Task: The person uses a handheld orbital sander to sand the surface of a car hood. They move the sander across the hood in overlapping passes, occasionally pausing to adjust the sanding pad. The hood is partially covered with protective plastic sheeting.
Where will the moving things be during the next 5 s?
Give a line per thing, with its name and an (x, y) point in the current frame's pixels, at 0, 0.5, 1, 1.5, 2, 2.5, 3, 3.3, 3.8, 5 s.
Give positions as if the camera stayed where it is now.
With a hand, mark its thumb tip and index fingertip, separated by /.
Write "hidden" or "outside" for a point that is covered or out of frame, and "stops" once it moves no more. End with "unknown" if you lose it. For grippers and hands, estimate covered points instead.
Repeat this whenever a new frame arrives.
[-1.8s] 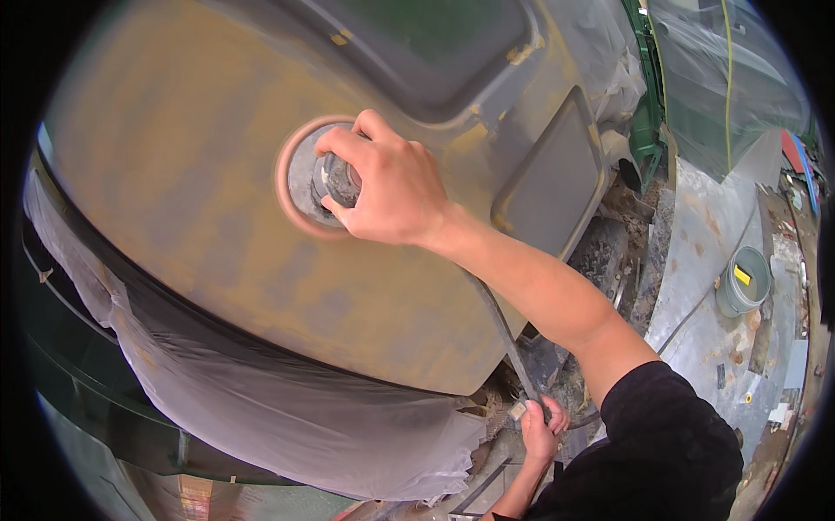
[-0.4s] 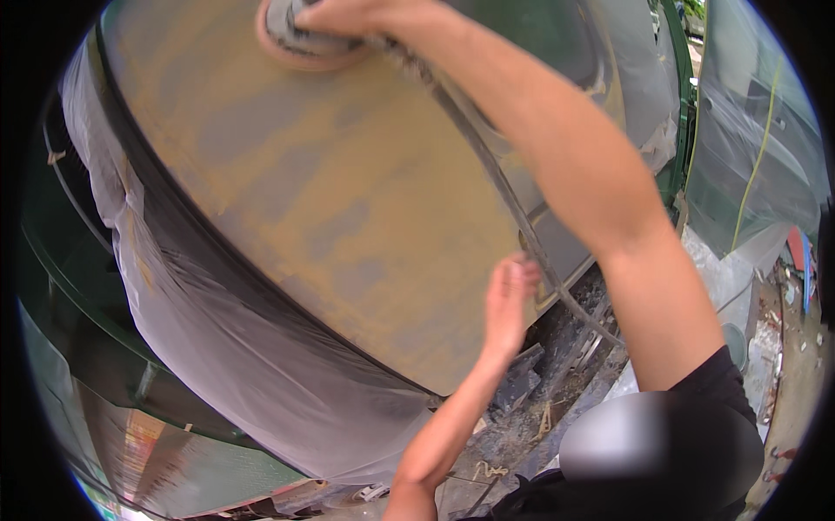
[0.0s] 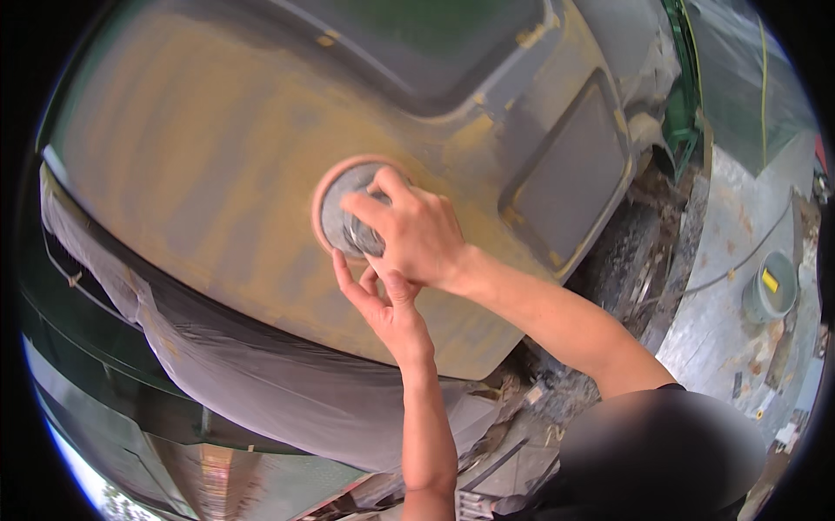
grey orbital sander with orange pad: (359, 211) (470, 278) (521, 317) (532, 322) (513, 307) (484, 290) (445, 265) (415, 242) (358, 193) (227, 72)
grey air hose: (672, 294) (609, 314) (602, 328) (602, 337) (602, 325) (595, 328) (590, 323) (582, 319) (592, 306) (582, 252)
left hand: (383, 271)/(350, 254) (507, 315)/(458, 295) (547, 349)/(514, 329) (556, 352)/(528, 333) (538, 341)/(504, 321) (507, 327)/(470, 306) (472, 304)/(430, 281) (437, 278)/(400, 253) (363, 223)/(341, 200) (162, 94)/(180, 92)
right hand: (371, 245)/(351, 211) (470, 318)/(469, 285) (519, 343)/(527, 319) (528, 345)/(541, 323) (509, 335)/(519, 310) (483, 327)/(487, 294) (445, 308)/(447, 269) (414, 284)/(415, 248) (354, 233)/(349, 200) (174, 116)/(179, 101)

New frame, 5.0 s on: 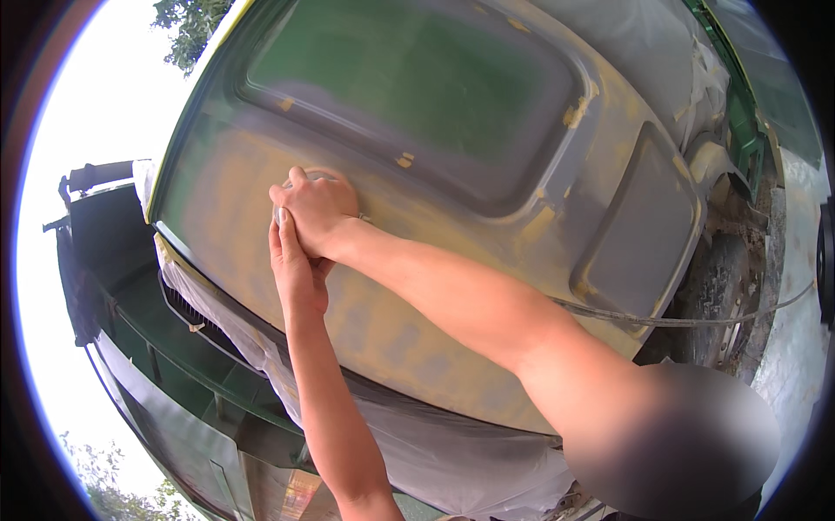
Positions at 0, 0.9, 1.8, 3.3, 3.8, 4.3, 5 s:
grey orbital sander with orange pad: (329, 186) (260, 189) (227, 153) (198, 200) (204, 173) (217, 237) (235, 238)
grey air hose: (639, 320) (773, 341) (289, 116) (237, 161) (266, 147) (349, 192) (373, 210)
left hand: (279, 209)/(291, 200) (375, 325)/(351, 305) (376, 342)/(363, 333) (381, 333)/(370, 324) (382, 331)/(371, 320) (380, 335)/(370, 326) (378, 336)/(369, 327)
right hand: (291, 221)/(292, 207) (261, 184)/(242, 167) (215, 162)/(200, 141) (179, 203)/(178, 185) (185, 183)/(184, 163) (195, 235)/(183, 210) (230, 246)/(209, 222)

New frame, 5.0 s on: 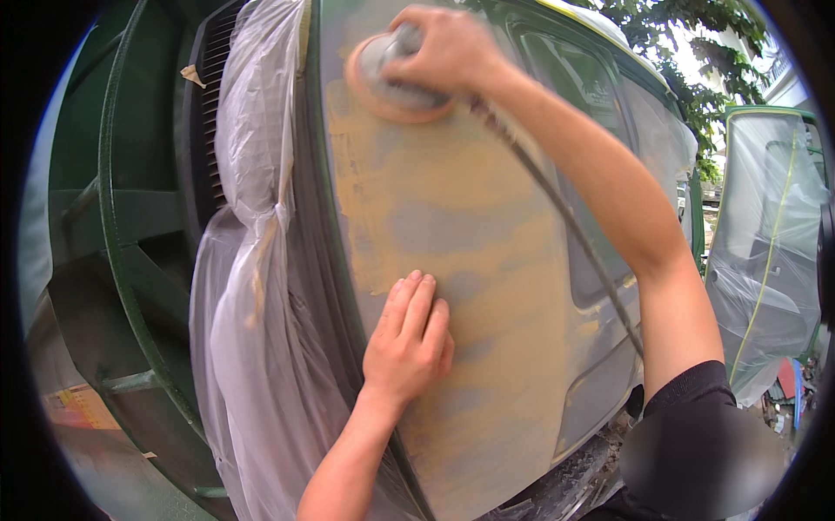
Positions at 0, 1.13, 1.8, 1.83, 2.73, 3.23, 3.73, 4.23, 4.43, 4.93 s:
grey orbital sander with orange pad: (395, 76) (408, 246) (355, 91) (358, 123) (365, 136) (401, 231) (379, 271) (365, 261) (390, 311) (442, 404)
grey air hose: (570, 219) (602, 384) (568, 275) (571, 297) (589, 313) (615, 389) (609, 409) (613, 405) (583, 299) (603, 484)
left hand: (430, 324)/(436, 306) (443, 369)/(448, 360) (609, 401)/(615, 399) (606, 408)/(612, 406) (591, 481)/(603, 497) (599, 513)/outside (586, 515)/outside outside (601, 512)/outside outside
right hand: (390, 71)/(400, 34) (419, 273)/(402, 226) (365, 79)/(367, 48) (365, 117)/(362, 77) (367, 138)/(362, 92) (424, 252)/(398, 212) (405, 298)/(372, 266) (391, 276)/(358, 242) (341, 55)/(350, 37) (468, 428)/(434, 424)

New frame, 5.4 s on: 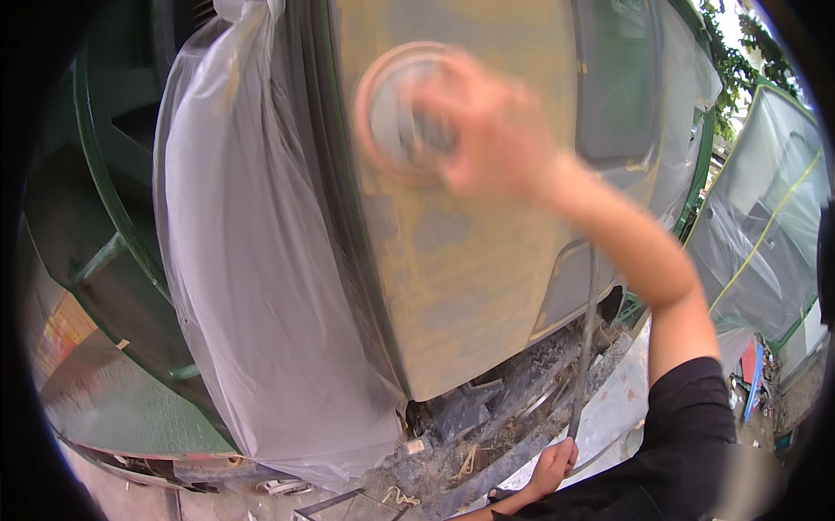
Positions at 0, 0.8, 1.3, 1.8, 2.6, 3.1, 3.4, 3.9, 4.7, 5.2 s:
grey orbital sander with orange pad: (414, 113) (447, 264) (457, 200) (484, 77) (482, 162) (478, 186) (457, 201) (453, 227) (471, 137) outside
grey air hose: (587, 332) (585, 383) (571, 383) (573, 306) (548, 385) (530, 415) (527, 430) (531, 430) (564, 359) (596, 213)
left hand: (568, 441)/(570, 464) (562, 449)/(558, 478) (554, 460)/(553, 485) (548, 468)/(550, 492) (528, 467)/(531, 492) (515, 477)/(517, 503) (510, 480)/(512, 507) (518, 480)/(518, 507) (533, 450)/(534, 472) (573, 426)/(568, 448)
right hand: (442, 140)/(410, 99) (461, 297)/(437, 289) (466, 226)/(460, 192) (488, 74)/(505, 31) (485, 193)/(490, 157) (474, 210)/(487, 173) (462, 224)/(481, 183) (466, 272)/(453, 247) (482, 188)/(465, 157) outside

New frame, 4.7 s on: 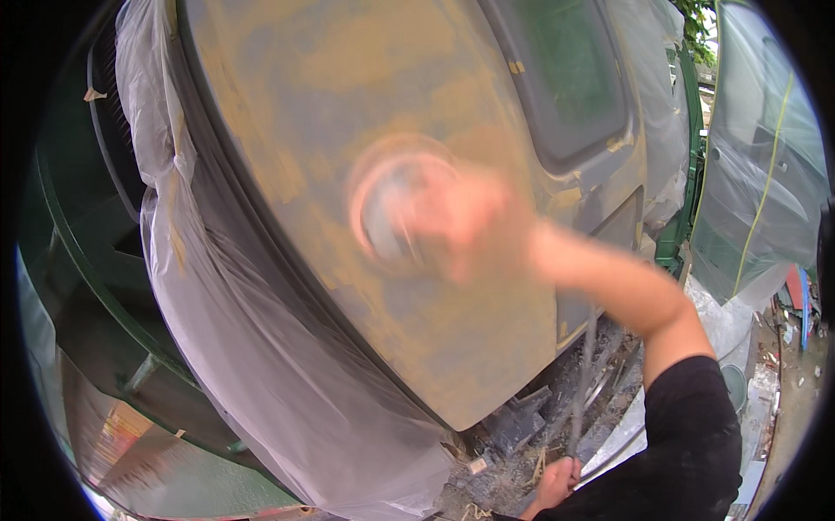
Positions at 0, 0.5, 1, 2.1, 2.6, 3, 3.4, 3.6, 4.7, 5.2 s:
grey orbital sander with orange pad: (399, 206) outside (469, 300) (476, 280) (486, 265) (495, 253) outside outside (497, 262) (452, 77)
grey air hose: (584, 365) (578, 212) (593, 391) (603, 383) (577, 177) (601, 381) (585, 182) (558, 167) (577, 399) (588, 274)
left hand: (567, 460)/(572, 480) (595, 436)/(596, 456) (578, 447)/(581, 468) (586, 447)/(591, 464) (595, 411)/(603, 430) (587, 446)/(590, 464) (597, 418)/(601, 440) (582, 401)/(591, 424) (556, 468)/(560, 494) (577, 465)/(583, 483)
right hand: (427, 249)/(397, 230) outside (492, 332)/(466, 329) (499, 313)/(474, 302) outside (508, 285)/(503, 261) outside outside (502, 288)/(506, 263) (462, 64)/(468, 26)

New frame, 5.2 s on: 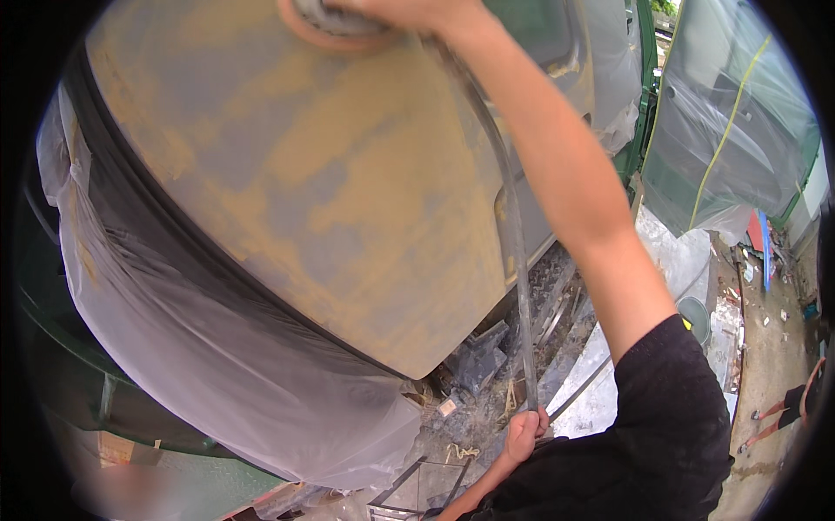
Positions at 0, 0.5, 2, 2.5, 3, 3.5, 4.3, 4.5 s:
grey orbital sander with orange pad: (335, 18) (398, 56) (258, 168) (359, 67) (360, 12) (328, 69) (232, 175) (357, 298)
grey air hose: (514, 215) (518, 269) (506, 351) (503, 289) (502, 221) (513, 249) (504, 282) (529, 363)
left hand: (532, 413)/(542, 430) (531, 423)/(537, 446) (523, 435)/(535, 455) (522, 438)/(534, 458) (534, 430)/(546, 446) (544, 425)/(553, 444) (538, 427)/(550, 442) (541, 430)/(554, 449)
right hand: (346, 2)/outside (402, 59)/(420, 20) (286, 203)/(259, 164) (359, 76)/(379, 33) outside (333, 40)/outside (230, 161)/(215, 104) (386, 319)/(359, 322)

